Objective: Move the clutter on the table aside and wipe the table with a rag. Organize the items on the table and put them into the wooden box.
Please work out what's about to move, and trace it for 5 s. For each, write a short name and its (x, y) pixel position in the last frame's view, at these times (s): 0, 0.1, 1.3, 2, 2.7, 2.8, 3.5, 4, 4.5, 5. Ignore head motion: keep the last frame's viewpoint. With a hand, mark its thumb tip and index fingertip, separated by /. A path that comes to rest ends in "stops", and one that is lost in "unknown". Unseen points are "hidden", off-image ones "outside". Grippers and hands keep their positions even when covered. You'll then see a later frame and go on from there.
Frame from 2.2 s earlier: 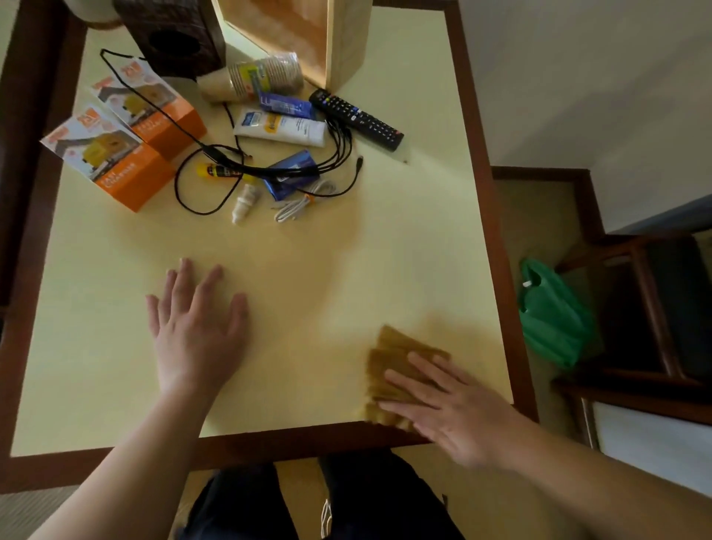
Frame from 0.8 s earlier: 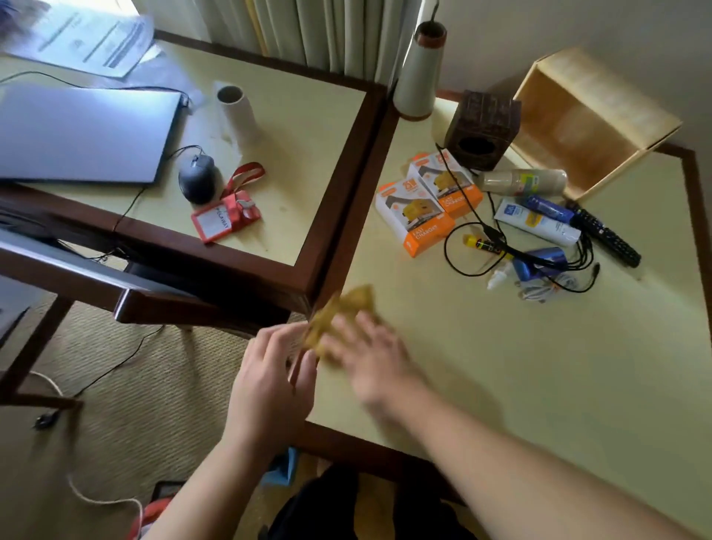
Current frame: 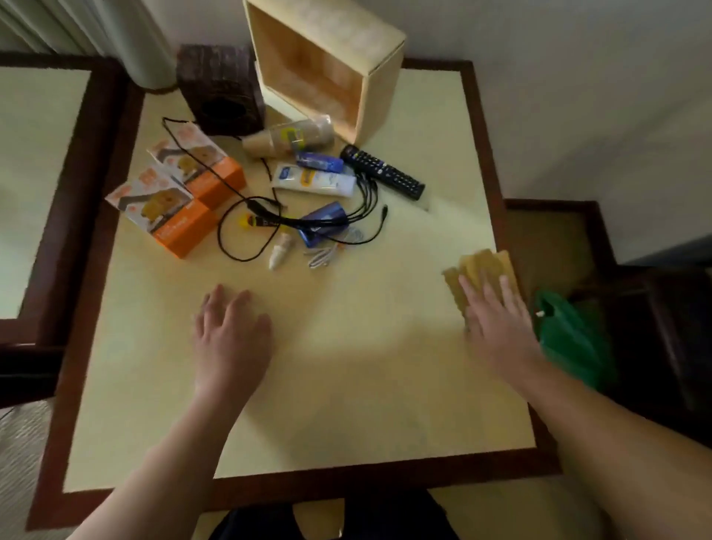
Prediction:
mustard yellow rag: (482, 284) (447, 276) (440, 111) stops
light wooden box: (325, 65) (325, 65) (325, 65) (322, 38) (286, 236) (273, 304) (261, 359) stops
orange and white charger box: (162, 210) (162, 210) (162, 210) (162, 210) (162, 210) (162, 210) (156, 207) (154, 196) (109, 217) (205, 336)
left hand: (265, 317)/(245, 294) (290, 310)/(271, 288) (308, 306)/(288, 291) (259, 14)/outside (165, 139)/(163, 121) (155, 224)/(154, 205) (154, 219)/(101, 210) (210, 187)/(107, 197) (147, 258)/(13, 183) (234, 400)/(135, 285)
right hand: (469, 307)/(468, 272) (431, 306)/(428, 269) (418, 116)/(416, 104) (354, 45)/(397, 35) (399, 176)/(396, 204) (377, 239)/(381, 267) (337, 298)/(343, 320) (341, 301)/(349, 319) stops

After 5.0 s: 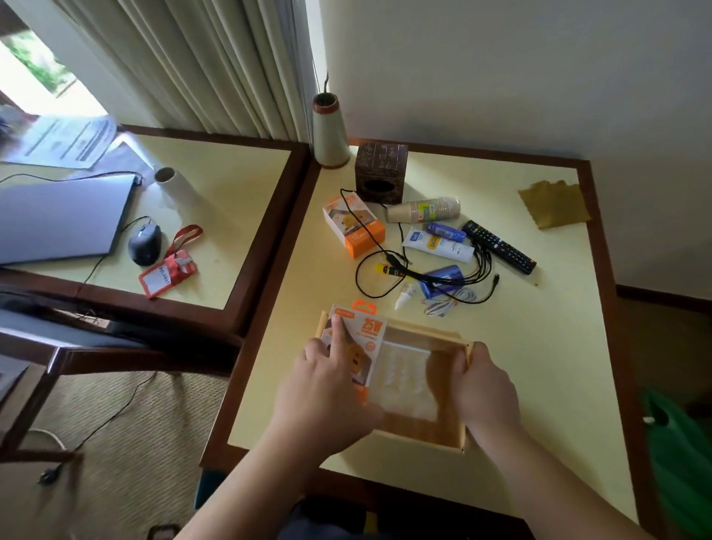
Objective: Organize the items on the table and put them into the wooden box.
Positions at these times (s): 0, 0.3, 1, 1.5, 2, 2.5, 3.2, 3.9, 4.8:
orange and white charger box: (355, 351) (360, 364) (353, 363) (349, 353) (338, 342) (351, 382) (351, 382) (351, 382) (364, 381)
orange and white charger box: (354, 224) (354, 224) (354, 224) (354, 224) (354, 224) (354, 224) (338, 225) (418, 372) (403, 391)
left hand: (389, 400)/(339, 304) (391, 417)/(348, 318) (376, 391)/(337, 347) (408, 379)/(392, 365) (394, 362)/(387, 349) (353, 321)/(350, 309) (340, 320)/(341, 311) (350, 326)/(345, 314) (379, 372)/(378, 362)
right hand: (461, 351)/(467, 365) (463, 351)/(468, 365) (460, 350)/(467, 364) (460, 349)/(468, 365) (455, 356)/(467, 353) (342, 260)/(350, 268) (333, 241)/(366, 200) (382, 405)/(456, 359) (416, 394)/(435, 355)

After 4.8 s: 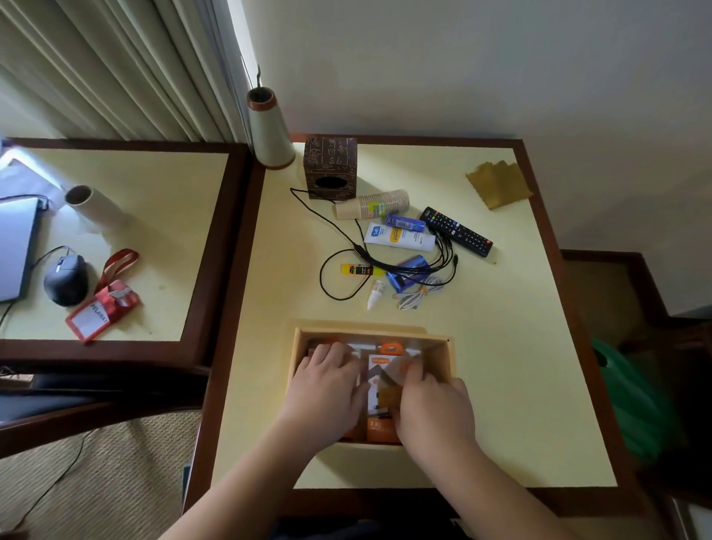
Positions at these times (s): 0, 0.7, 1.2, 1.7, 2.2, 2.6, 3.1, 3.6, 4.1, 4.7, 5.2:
orange and white charger box: (350, 390) (335, 368) (330, 357) stops
white lotion tube: (400, 237) (400, 237) (394, 235) (429, 241) (439, 376) (426, 396) (423, 412) (418, 398) stops
blue Lux soap bar: (406, 223) (406, 223) (406, 223) (406, 223) (406, 223) (406, 223) (406, 223) (406, 223) (396, 227) (386, 364) (378, 397)
left hand: (367, 380)/(362, 368) (362, 388)/(357, 359) (364, 394)/(365, 376) (366, 387)/(362, 384) (371, 380)/(369, 357) (369, 380)/(367, 356) (369, 379)/(368, 354) (367, 379)/(367, 354) (368, 379)/(369, 354) (342, 362)/(343, 343) (367, 370)/(358, 355)
right hand: (406, 394)/(418, 351) (362, 395)/(378, 361) (422, 251)/(422, 233) (441, 233)/(444, 214) (442, 350)/(426, 333) (427, 366)/(412, 364) (431, 381)/(424, 372) (395, 285)/(405, 294) (406, 243)/(406, 231) (396, 391)/(386, 345) (387, 330)/(378, 321)

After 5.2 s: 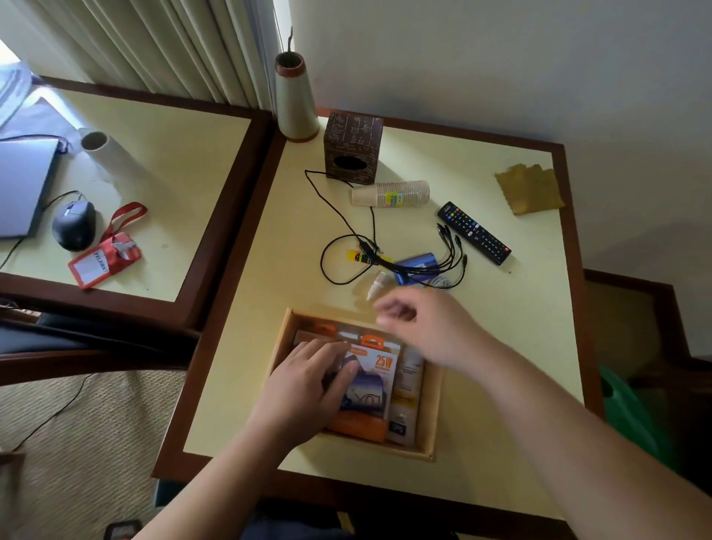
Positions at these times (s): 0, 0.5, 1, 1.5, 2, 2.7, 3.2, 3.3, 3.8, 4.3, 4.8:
small white dropper bottle: (378, 285) (376, 293) (412, 366) hidden hidden hidden (409, 360) (409, 360) hidden hidden hidden
yellow glue stick: (366, 257) (366, 257) (366, 257) (366, 257) (351, 253) (402, 343) (393, 412) (394, 416) (390, 410) (385, 419) (385, 419)
left hand: (353, 362)/(347, 345) (359, 372)/(354, 349) (353, 368)/(348, 346) (353, 349)/(344, 312) (349, 349)/(343, 313) (352, 347)/(344, 311) (351, 349)/(343, 313) (349, 349)/(342, 314) (348, 348)/(344, 314) stops
right hand: (379, 324)/(372, 314) (378, 284)/(387, 282) (409, 364)/(422, 373) (411, 338)/(416, 347) (357, 254)/(354, 257) (408, 330)/(428, 317) (394, 417)/(404, 412) (415, 423)/(410, 398) (419, 410)/(410, 387) (428, 403)/(414, 375) (371, 399)/(369, 389)

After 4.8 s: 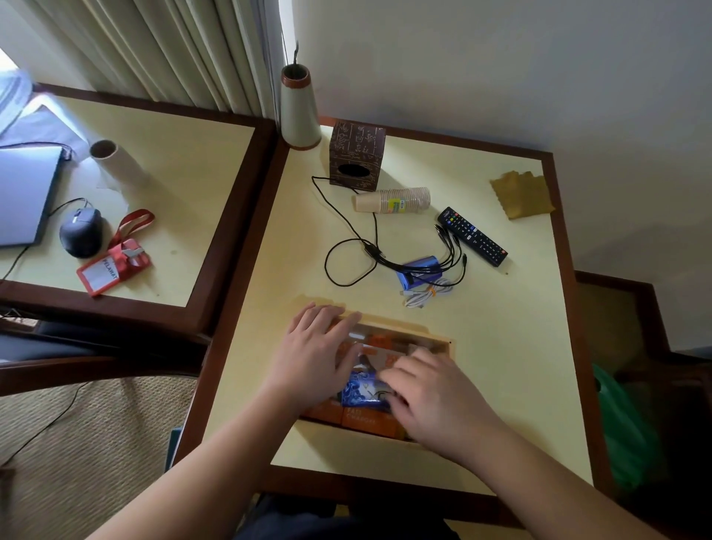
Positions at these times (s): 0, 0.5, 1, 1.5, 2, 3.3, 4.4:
blue Lux soap bar: (366, 390) (405, 368) (419, 354) (422, 370) stops
blue Lux soap bar: (419, 273) (419, 273) (419, 273) (413, 274) (418, 267) (406, 417) (406, 417)
coiled white cable: (426, 293) (426, 293) (426, 293) (426, 293) (426, 293) (426, 293) (460, 327)
left hand: (359, 343)/(356, 315) (346, 335)/(354, 313) (345, 336)/(353, 314) (349, 333)/(354, 312) (348, 334)/(355, 313) (348, 333)/(353, 315) (350, 339)/(354, 317)
right hand: (388, 395)/(384, 385) (400, 386)/(417, 375) (414, 374)/(413, 361) (426, 263)/(413, 264) (421, 280)/(418, 254) (404, 364)/(403, 352) (473, 304)/(465, 303)

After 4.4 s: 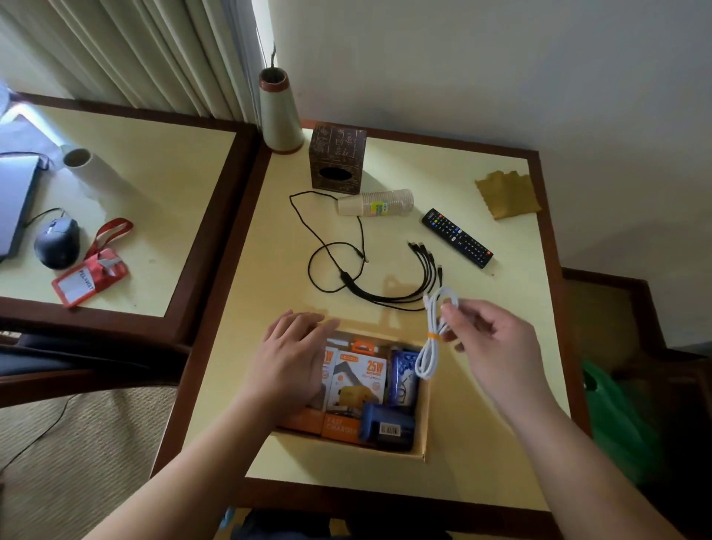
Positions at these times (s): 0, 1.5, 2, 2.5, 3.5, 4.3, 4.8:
coiled white cable: (434, 334) (427, 404) (427, 404) (427, 404) hidden hidden hidden
black multi-head charging cable: (350, 284) (348, 287) (433, 216) hidden hidden hidden hidden
left hand: (326, 348)/(332, 324) (331, 287)/(335, 276) (426, 195)/(414, 203) outside unknown
right hand: (447, 309)/(441, 309) (423, 341)/(419, 325) (369, 267)/(389, 239) (613, 38)/(556, 101) unknown

